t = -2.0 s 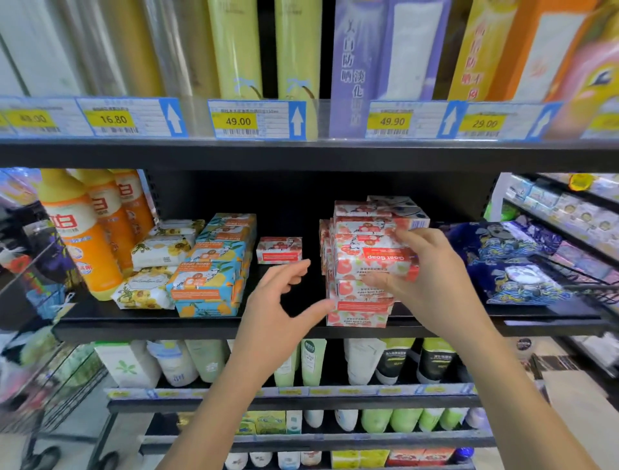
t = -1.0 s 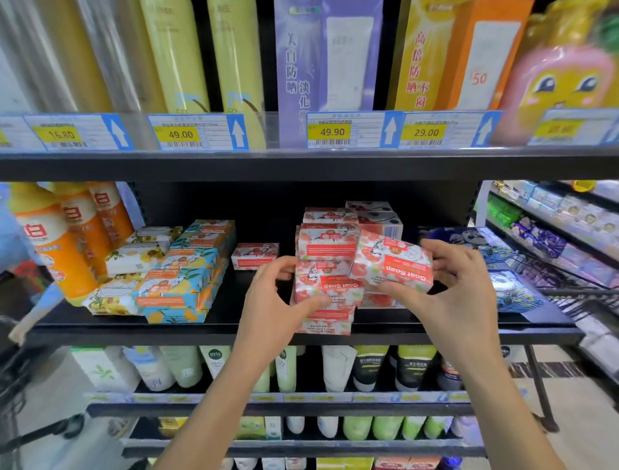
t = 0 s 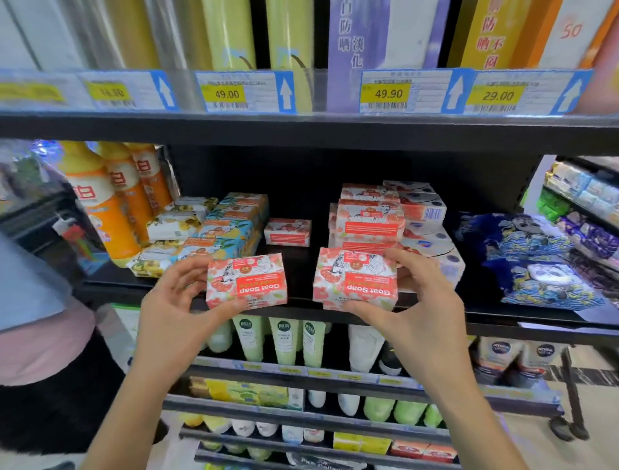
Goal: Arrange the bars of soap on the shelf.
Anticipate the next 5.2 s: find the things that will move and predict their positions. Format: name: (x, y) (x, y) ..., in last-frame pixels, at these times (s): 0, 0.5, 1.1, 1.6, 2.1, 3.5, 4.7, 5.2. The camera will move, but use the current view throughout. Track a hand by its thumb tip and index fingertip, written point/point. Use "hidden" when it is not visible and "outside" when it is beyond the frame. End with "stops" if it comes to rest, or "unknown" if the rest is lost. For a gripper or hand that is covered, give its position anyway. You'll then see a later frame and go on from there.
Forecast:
red and white Goat Soap bar: (355, 278) (264, 258) (271, 265) (284, 241) (279, 234) stops
red and white Goat Soap bar: (247, 281) (169, 252) (171, 252) (178, 260) (208, 278) (276, 269) (275, 251) (275, 251)
red and white Goat Soap bar: (369, 220) (369, 220) (369, 220) (369, 220) (369, 220) (369, 220) (366, 220) (394, 224)
left hand: (256, 302)/(220, 263) (152, 271)/(136, 236) (152, 271)/(140, 235) (161, 280)/(147, 243) (192, 304)/(180, 255) (220, 309)/(214, 297) (271, 313)/(271, 281) (349, 295)/(326, 243)
right hand: (349, 306)/(383, 251) (255, 276)/(290, 229) (260, 276)/(295, 244) (273, 251)/(309, 228) (200, 299)/(237, 244) (278, 280)/(304, 252) (350, 233)/(381, 211) (372, 239)/(417, 204)

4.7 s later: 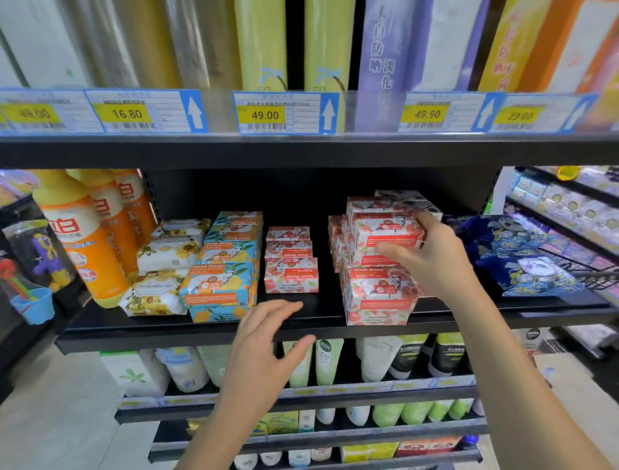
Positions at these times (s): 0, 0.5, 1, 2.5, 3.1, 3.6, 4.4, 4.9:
red and white Goat Soap bar: (387, 233) (419, 235) (438, 251) (289, 296) stops
red and white Goat Soap bar: (381, 289) (381, 289) (384, 290) (216, 351) (262, 337) (292, 235) (285, 225) (290, 224)
left hand: (309, 337)/(301, 303) (381, 307)/(345, 257) (384, 307)/(355, 269) (208, 384)/(186, 338) (257, 369)/(234, 319) (254, 353)/(243, 324) (239, 341)/(241, 327) (239, 344)/(240, 327)
right hand: (376, 247)/(398, 222) (402, 251)/(438, 214) (423, 268)/(462, 232) (281, 308)/(323, 264) (259, 371)/(277, 299) (288, 253)/(318, 214) (293, 223)/(305, 200) (360, 220)/(390, 188)

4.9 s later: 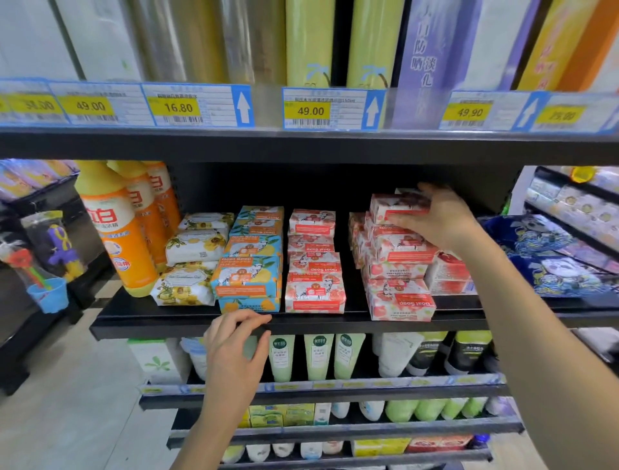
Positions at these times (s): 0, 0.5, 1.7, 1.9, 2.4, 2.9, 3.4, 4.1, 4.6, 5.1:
red and white Goat Soap bar: (399, 207) (409, 207) (426, 227) (372, 233) (310, 239) (311, 232) stops
red and white Goat Soap bar: (403, 246) (403, 246) (354, 260) (286, 259) (226, 275) (262, 280) (304, 281) (314, 254) stops
red and white Goat Soap bar: hidden hidden hidden hidden (391, 225) (391, 225) (391, 225) (391, 225) (392, 225) (410, 224)
left hand: (265, 336)/(266, 320) (366, 288)/(357, 252) (357, 279)/(323, 236) (291, 283)/(255, 240) (225, 298)/(192, 262) (260, 308)/(234, 264) (287, 319)/(262, 261) (283, 338)/(275, 317) (281, 335)/(275, 317) (297, 328)/(292, 315)
right hand: (386, 217)/(415, 186) (401, 221)/(424, 197) (424, 241)/(453, 209) (370, 247)/(399, 215) (304, 249)/(323, 243) (287, 284)/(296, 232) (312, 301)/(320, 251) (316, 259)/(332, 230) (388, 242)/(401, 207) (406, 241)/(421, 206)

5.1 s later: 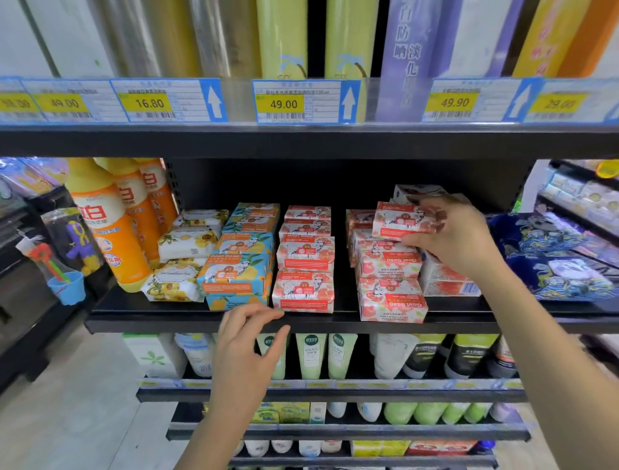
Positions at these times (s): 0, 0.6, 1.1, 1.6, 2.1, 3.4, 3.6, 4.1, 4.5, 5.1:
red and white Goat Soap bar: (404, 222) (450, 243) (457, 247) (424, 253) (308, 278) (303, 276) stops
red and white Goat Soap bar: (389, 259) (393, 265) (395, 263) (345, 284) (238, 315) (315, 218) (309, 205) stops
left hand: (285, 327)/(280, 313) (390, 277)/(369, 231) (397, 279)/(368, 237) (344, 304)/(325, 259) (240, 344)/(215, 294) (273, 339)/(267, 308) (271, 341)/(266, 313) (266, 332)/(264, 315) (265, 334)/(265, 315) (298, 334)/(295, 312)
right hand: (401, 240)/(419, 203) (444, 260)/(470, 221) (450, 266)/(478, 225) (423, 275)/(445, 230) (309, 294)/(326, 251) (316, 232)/(336, 197) (310, 211)/(329, 186) (345, 225)/(354, 199) (378, 253)/(387, 226) (379, 258)/(394, 222)

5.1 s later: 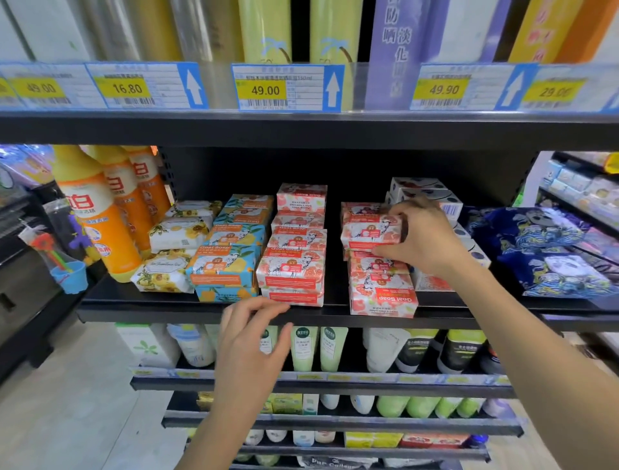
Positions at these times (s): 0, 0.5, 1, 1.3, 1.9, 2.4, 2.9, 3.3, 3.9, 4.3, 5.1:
red and white Goat Soap bar: (371, 232) (421, 247) (423, 251) (389, 239) (302, 208) stops
red and white Goat Soap bar: (383, 295) (386, 294) (389, 311) (334, 300) (242, 281) (249, 275) (283, 238) (296, 226) stops
pink rose Goat Soap bar: (377, 264) (377, 264) (377, 264) (377, 264) (377, 264) (377, 264) (377, 264) (377, 264) (366, 268) (373, 268) (392, 306)
left hand: (286, 327)/(283, 305) (387, 297)/(355, 252) (398, 327)/(363, 272) (342, 330)/(311, 265) (239, 313)/(211, 254) (241, 307)/(217, 247) (247, 311)/(238, 274) (260, 329)/(251, 306) (257, 324)/(250, 308) (257, 324)/(250, 307) (364, 316)/(353, 293)
right hand: (372, 251)/(388, 215) (414, 274)/(442, 232) (419, 279)/(444, 238) (389, 262)/(411, 221) (302, 225)/(322, 195) (272, 272)/(278, 230) (288, 261)/(305, 213) (298, 242)/(320, 202) (366, 278)/(371, 236) (377, 288)/(372, 248) (382, 328)/(381, 276)

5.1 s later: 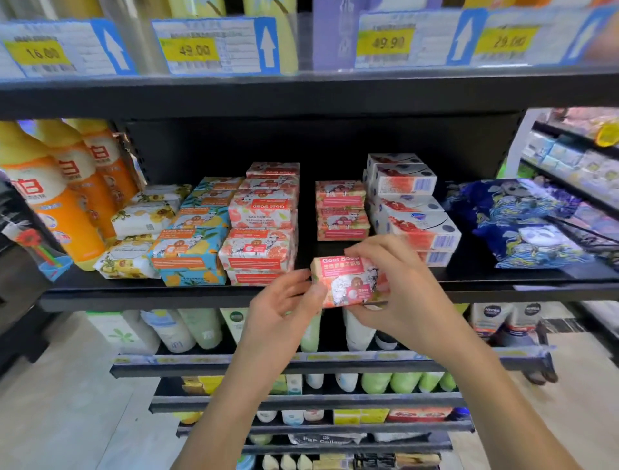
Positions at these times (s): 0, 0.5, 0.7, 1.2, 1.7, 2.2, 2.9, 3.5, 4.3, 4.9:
pink rose Goat Soap bar: (348, 280) (411, 302) (420, 310) (440, 343) (440, 369) (439, 376) (454, 387) (444, 369) (468, 364) (469, 364)
left hand: (322, 292)/(316, 270) (358, 306)/(348, 286) (362, 311)/(348, 288) (367, 327)/(346, 300) (365, 342)/(367, 335) (369, 346)/(358, 325) (377, 337)/(353, 318) (363, 345)/(365, 328) (397, 332)/(369, 311) (380, 338)/(390, 331)
right hand: (347, 305)/(346, 252) (412, 296)/(404, 263) (416, 297)/(400, 283) (425, 327)/(411, 300) (420, 362)/(413, 313) (423, 341)/(398, 327) (431, 372)/(418, 322) (433, 362)/(413, 302) (438, 348)/(425, 310) (456, 342)/(417, 309)

